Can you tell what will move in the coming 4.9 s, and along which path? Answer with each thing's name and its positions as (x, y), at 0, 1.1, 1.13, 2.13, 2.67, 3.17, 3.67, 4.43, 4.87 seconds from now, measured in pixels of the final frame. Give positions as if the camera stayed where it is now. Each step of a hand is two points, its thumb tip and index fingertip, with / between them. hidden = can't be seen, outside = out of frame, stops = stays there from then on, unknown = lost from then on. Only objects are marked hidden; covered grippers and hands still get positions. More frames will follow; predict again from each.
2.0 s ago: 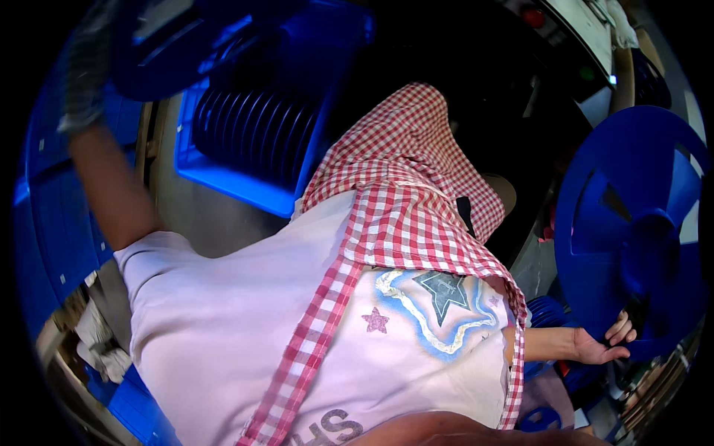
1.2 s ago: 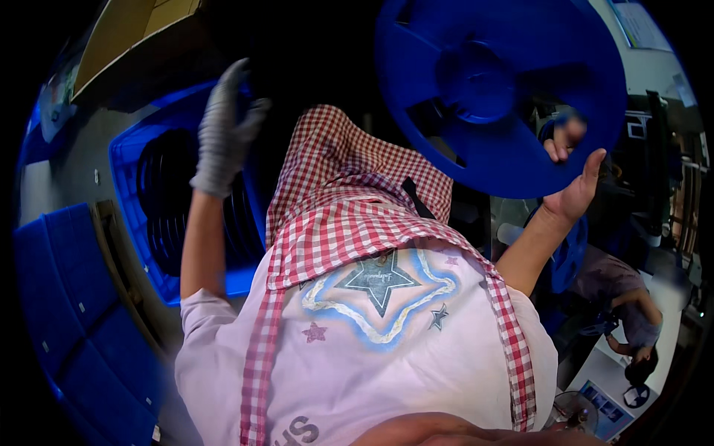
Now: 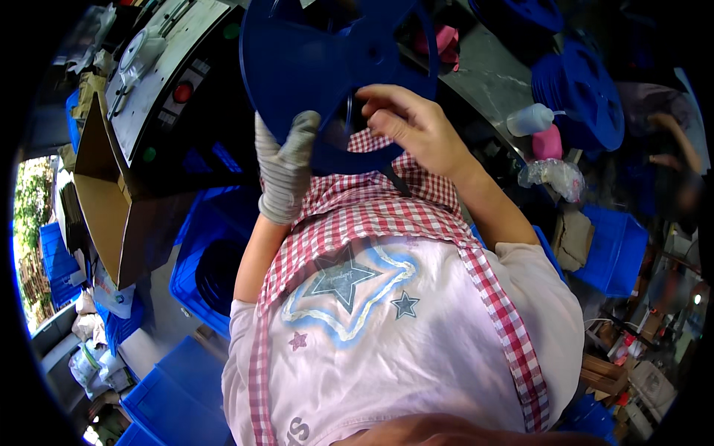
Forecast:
blue plastic reel half: (318, 72) (376, 80) (373, 77) (335, 88) (325, 83) (218, 96) (152, 55) (144, 59) (144, 59)
blue plastic reel half: (385, 61) hidden hidden (382, 57) (369, 52) (209, 65) (139, 48) stops
left hand: (310, 124)/(293, 98) (340, 111)/(329, 42) (340, 109)/(320, 40) (308, 97)/(277, 65) (306, 92)/(270, 61) (212, 89)/(205, 63) (121, 106)/(117, 97) (153, 155)/(118, 152) (152, 173)/(127, 166)
right hand: (372, 118)/(363, 98) (408, 69)/(367, 64) (405, 69)/(368, 61) (331, 79)/(322, 37) (319, 80)/(312, 41) (212, 66)/(200, 24) (131, 45)/(129, 28) (246, 22)/outside outside

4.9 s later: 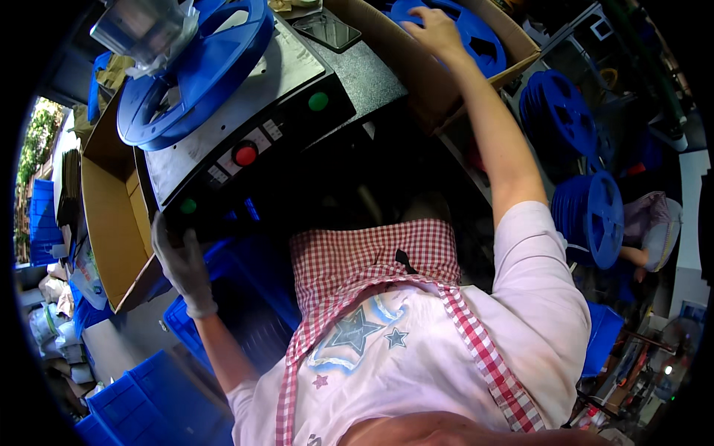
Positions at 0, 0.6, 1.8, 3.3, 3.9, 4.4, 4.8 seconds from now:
blue plastic reel half: (199, 80) (199, 80) (196, 369) hidden hidden hidden hidden
blue plastic reel half: (457, 36) (425, 27) (475, 126) (377, 284) (395, 275) (410, 257) (452, 230)
blue plastic reel half: hidden hidden hidden (525, 204) (433, 254) (508, 207) (540, 222)
left hand: (190, 231)/(161, 214) (219, 242)/(212, 218) (147, 388)/(147, 383) (282, 330)/(296, 318) (344, 258)/(342, 221) (408, 300)/(400, 256) (456, 307)/(448, 280)
right hand: (402, 27)/(409, 14) (439, 29)/(444, 24) (607, 185)/(582, 156) (583, 227)/(560, 205) (448, 259)/(476, 216) (503, 231)/(508, 197) (494, 209)/(450, 206)

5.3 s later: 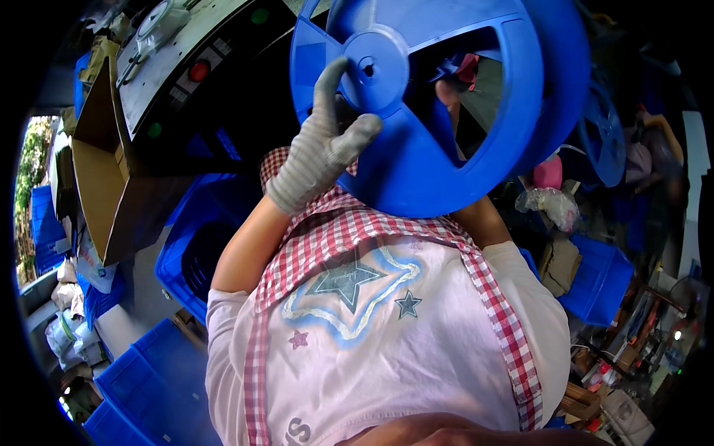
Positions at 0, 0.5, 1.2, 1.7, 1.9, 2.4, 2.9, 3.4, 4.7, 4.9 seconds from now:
blue plastic reel half: (407, 89) (313, 94) (342, 99) (336, 94) (335, 94) (252, 91) (177, 26) (179, 19) (159, 29) (159, 29)
blue plastic reel half: (541, 89) (414, 80) (398, 86) (392, 80) (392, 78) (248, 60) (162, 17) (166, 11) (150, 21) (150, 21)
left hand: (386, 127)/(343, 67) (337, 97)/(320, 60) (332, 103)/(303, 63) (325, 101)/(295, 66) (327, 105)/(293, 67) (255, 89)/(252, 57) (131, 75)/(130, 64) (127, 86)/(131, 73) (208, 176)/(199, 156) (229, 147)/(223, 123)
right hand: (438, 79)/(388, 84) (376, 72)/(366, 50) (355, 84)/(352, 55) (344, 83)/(345, 54) (344, 87)/(345, 54) (282, 65)/(274, 8) (159, 9)/outside (157, 7)/outside outside outside

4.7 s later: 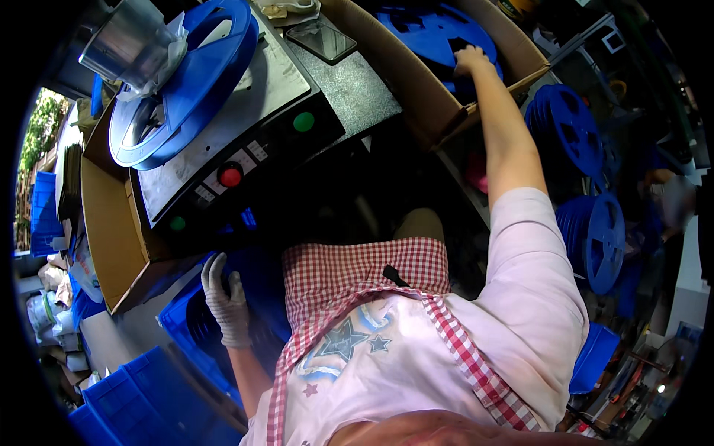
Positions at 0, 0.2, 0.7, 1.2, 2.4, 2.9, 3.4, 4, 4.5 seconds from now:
blue plastic reel half: (187, 91) (187, 91) (187, 91) (187, 91) (171, 397) hidden hidden hidden hidden
blue plastic reel half: (437, 39) (448, 25) (434, 205) (440, 271) (409, 266) (395, 265) (372, 251) (317, 357) (359, 310)
blue plastic reel half: hidden hidden hidden hidden hidden hidden hidden (470, 234) (399, 260)
left hand: (232, 275)/(223, 255) (256, 260)/(251, 236) (335, 195)/(365, 180) (409, 286)/(412, 271) (124, 416)/(124, 398) (191, 343)/(187, 343) (308, 260)/(298, 243) (246, 344)/(262, 331) (343, 288)/(335, 264)
right hand: (455, 78)/(458, 57) (490, 36)/(489, 25) (500, 216)/(499, 214) (410, 307)/(390, 262) (459, 263)/(445, 262) (446, 274)/(432, 281) (464, 280)/(447, 284) (413, 303)/(421, 261) (408, 290)/(425, 256)

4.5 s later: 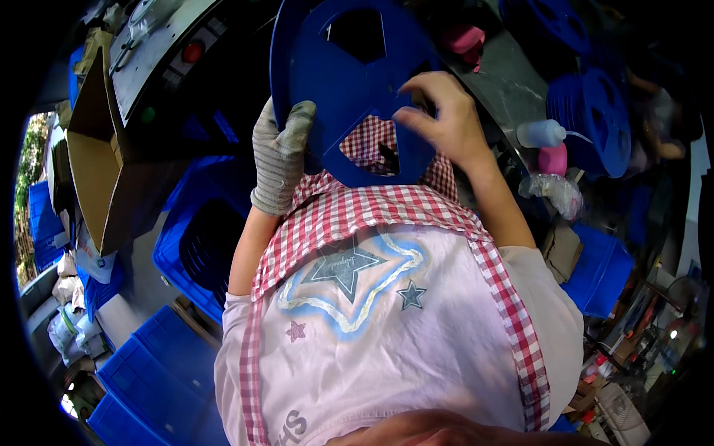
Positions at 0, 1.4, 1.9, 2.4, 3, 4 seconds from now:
blue plastic reel half: (312, 72) (384, 64) (332, 87) (309, 85) (183, 12) (158, 13)
blue plastic reel half: (379, 89) (491, 68) (399, 71) (366, 58) outside (151, 2)
left hand: (311, 108)/(304, 95) (344, 87)/(316, 32) (341, 86)/(305, 41) (335, 97)/(322, 65) (138, 55)/(138, 42) (153, 111)/(117, 105)
right hand: (394, 119)/(410, 88) (424, 63)/(384, 51) (365, 65)/(358, 29) (343, 70)/(344, 31) outside outside

